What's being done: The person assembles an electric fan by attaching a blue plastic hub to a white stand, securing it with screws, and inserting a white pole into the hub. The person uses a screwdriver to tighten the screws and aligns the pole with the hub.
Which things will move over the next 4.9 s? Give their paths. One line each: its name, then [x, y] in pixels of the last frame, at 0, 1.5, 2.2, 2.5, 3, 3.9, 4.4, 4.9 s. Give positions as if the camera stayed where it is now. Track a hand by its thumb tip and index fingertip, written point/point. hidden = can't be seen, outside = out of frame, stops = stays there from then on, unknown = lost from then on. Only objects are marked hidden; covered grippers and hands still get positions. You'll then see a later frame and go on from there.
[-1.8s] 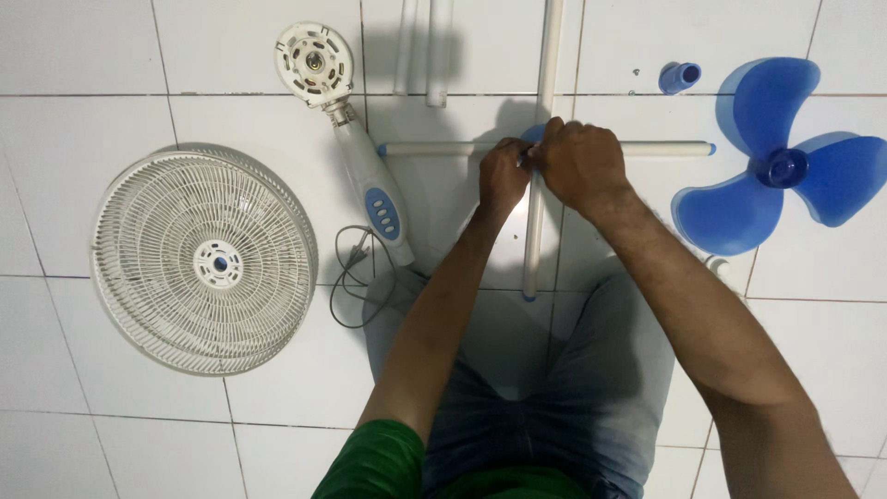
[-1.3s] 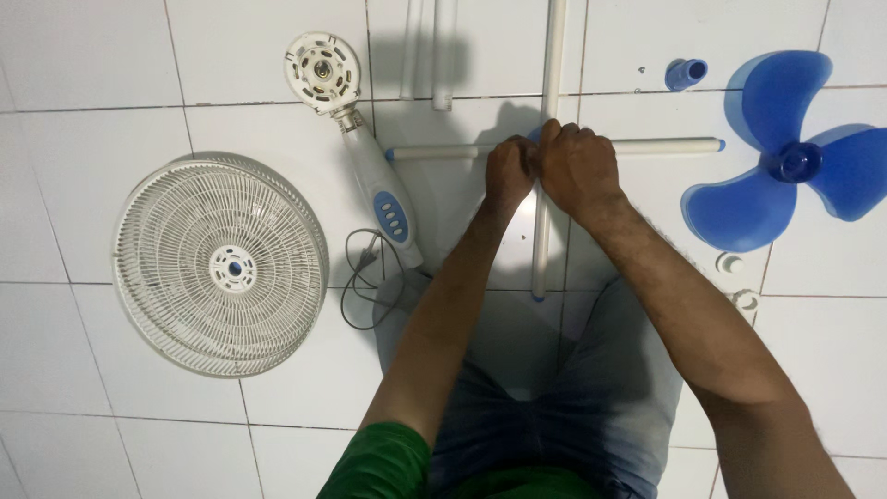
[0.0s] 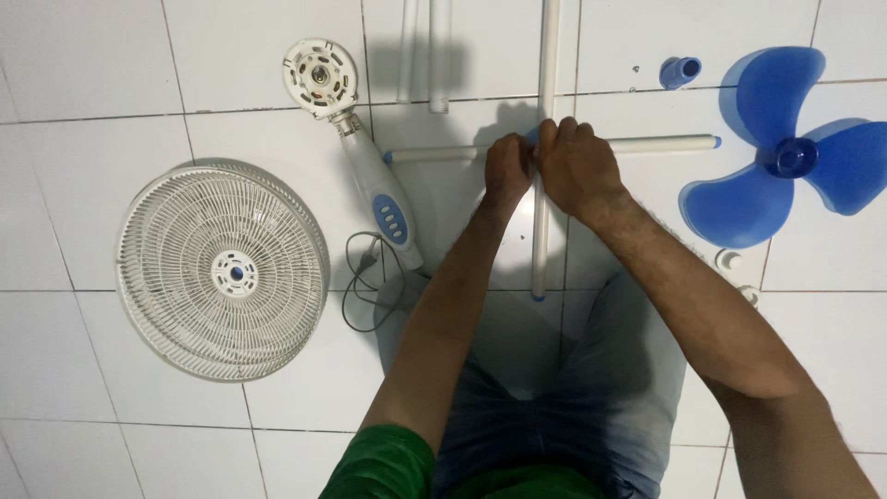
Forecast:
red-handled screwdriver: hidden hidden hidden hidden hidden [695, 133] [698, 79] [706, 71]
left hand: [538, 146]/[530, 153] [539, 143]/[536, 147] [544, 154]/[533, 150] [543, 156]/[533, 151] [535, 145]/[533, 151] [549, 171]/[531, 143] [546, 174]/[530, 141] [533, 197]/[523, 173]
right hand: [535, 152]/[556, 144] [533, 149]/[553, 135] [545, 143]/[572, 147] [550, 158]/[562, 141] [526, 150]/[556, 146] [679, 144]/[676, 142] [669, 90]/[678, 93] [681, 81]/[693, 89]

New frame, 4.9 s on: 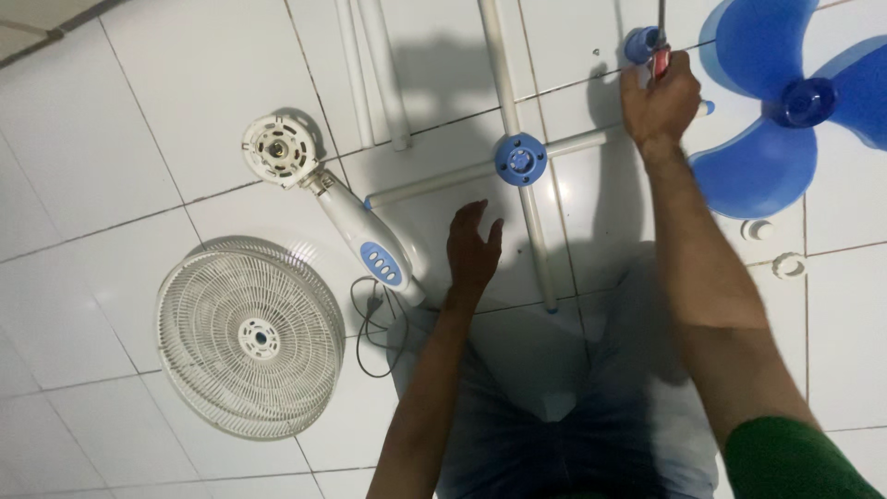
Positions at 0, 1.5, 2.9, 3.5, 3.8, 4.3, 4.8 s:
red-handled screwdriver: [661, 51] [567, 218] [576, 259] [540, 244] [536, 236] [535, 222] [528, 207]
small metal screw: [596, 51] hidden [529, 204] [523, 201] [523, 194] hidden hidden
left hand: [501, 222]/[486, 200] [517, 223]/[522, 218] [520, 224]/[525, 213] [517, 214]/[514, 204] [516, 206]/[513, 199] [515, 197]/[515, 190] [514, 198]/[513, 192]
right hand: [636, 68]/[652, 73] [551, 237]/[552, 217] [597, 281]/[604, 260] [551, 265]/[556, 248] [543, 257]/[549, 242] [540, 240]/[547, 228] [535, 218]/[544, 208]

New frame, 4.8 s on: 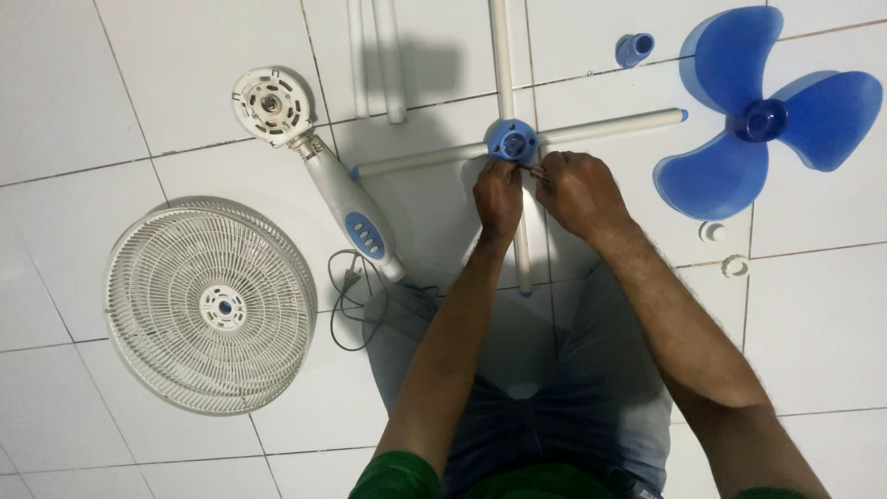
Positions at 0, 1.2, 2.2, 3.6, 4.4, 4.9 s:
left hand: [517, 169]/[517, 163] [501, 153]/[503, 146] [516, 154]/[514, 152] [514, 158]/[511, 151] stops
right hand: [543, 184]/[552, 174] [505, 169]/[523, 155] [520, 164]/[541, 145] [516, 168]/[541, 161] [526, 184]/[535, 164] [527, 181]/[535, 163]

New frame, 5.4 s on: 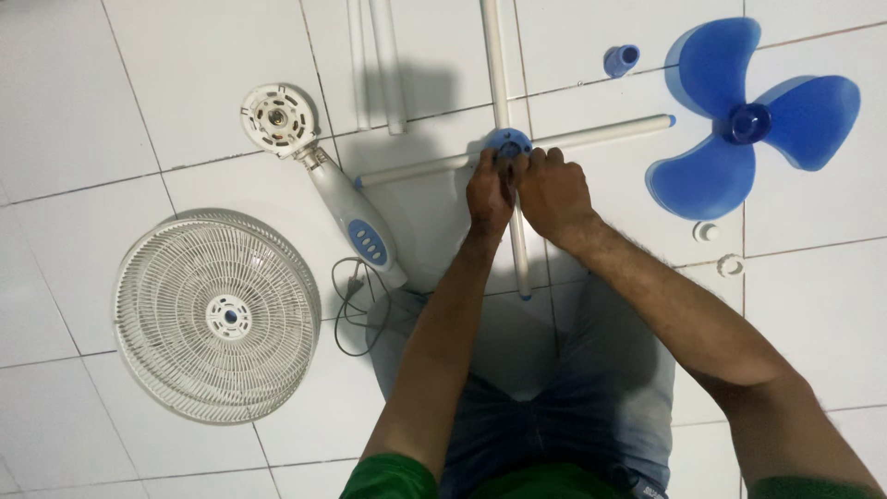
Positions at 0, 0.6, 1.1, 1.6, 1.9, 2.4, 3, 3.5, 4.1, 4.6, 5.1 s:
red-handled screwdriver: hidden [530, 174] [665, 73] [583, 65] [585, 62] [581, 153] [596, 205] [613, 207] [610, 208] [601, 193] [562, 149]
small metal screw: [579, 83] [579, 83] [579, 83] hidden hidden hidden hidden [541, 181] [545, 179] [549, 174] hidden
left hand: [514, 167]/[507, 155] [517, 175]/[512, 155] [520, 175]/[513, 157] [515, 175]/[515, 159] [518, 171]/[517, 155] [551, 160]/[556, 159] [533, 182]/[540, 185] [532, 174]/[542, 168] [542, 178]/[547, 172] [549, 185]/[552, 167] [537, 165]/[537, 146]
right hand: [519, 179]/[529, 167] [533, 190]/[548, 194] [651, 103]/[647, 115] [588, 82]/[594, 81] [589, 78]/[595, 82] [560, 171]/[555, 170] [607, 221]/[596, 211] [627, 228]/[634, 202] [622, 228]/[632, 203] [617, 211]/[636, 197] [564, 162]/[577, 155]

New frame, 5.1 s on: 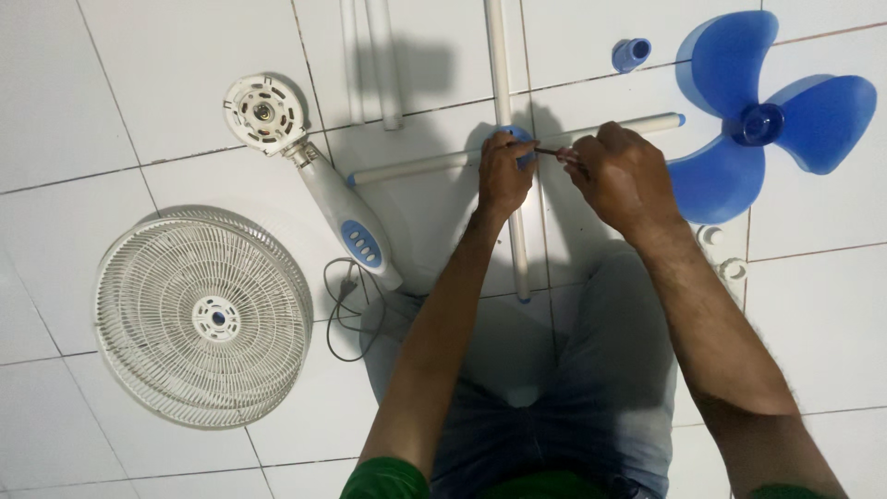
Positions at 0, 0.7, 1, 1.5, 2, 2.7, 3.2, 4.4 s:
red-handled screwdriver: [563, 152] [548, 149] [539, 150] [535, 147] [530, 145] hidden hidden hidden
left hand: [535, 163]/[536, 144] [534, 167]/[522, 130] stops
right hand: [565, 166]/[579, 159] [549, 158]/[565, 151] [547, 151]/[557, 147] [537, 159]/[554, 136] [537, 153]/[564, 151] [536, 164]/[547, 145] [547, 168]/[549, 146] [533, 168]/[549, 139]

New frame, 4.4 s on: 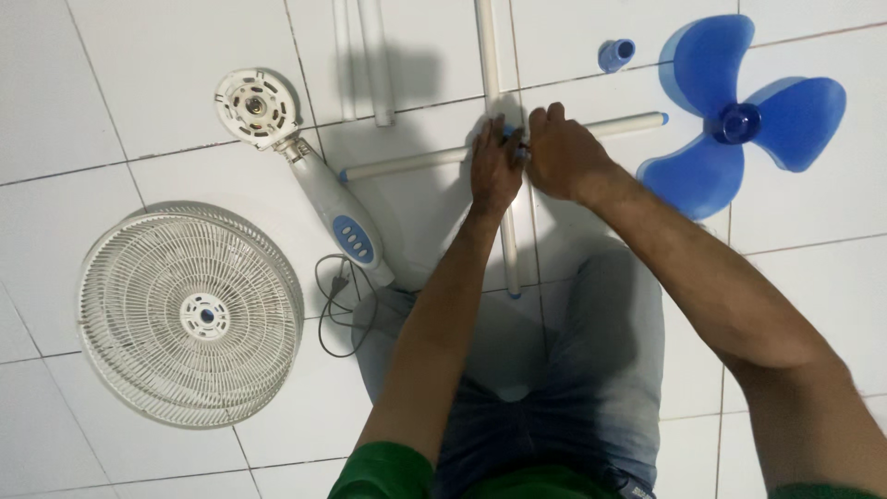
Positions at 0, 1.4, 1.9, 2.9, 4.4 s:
red-handled screwdriver: hidden hidden [537, 144] [580, 217] hidden
thick white pole with black end: [377, 62] [377, 62] [377, 62] [377, 62] [588, 138]
left hand: [522, 150]/[519, 128] [527, 145]/[528, 124] [529, 150]/[525, 123] [390, 96]/[360, 80] [460, 151]/[439, 135]
right hand: [531, 157]/[545, 128] [532, 152]/[541, 141] [539, 152]/[559, 151] [575, 230]/[589, 228] [565, 162]/[558, 167]

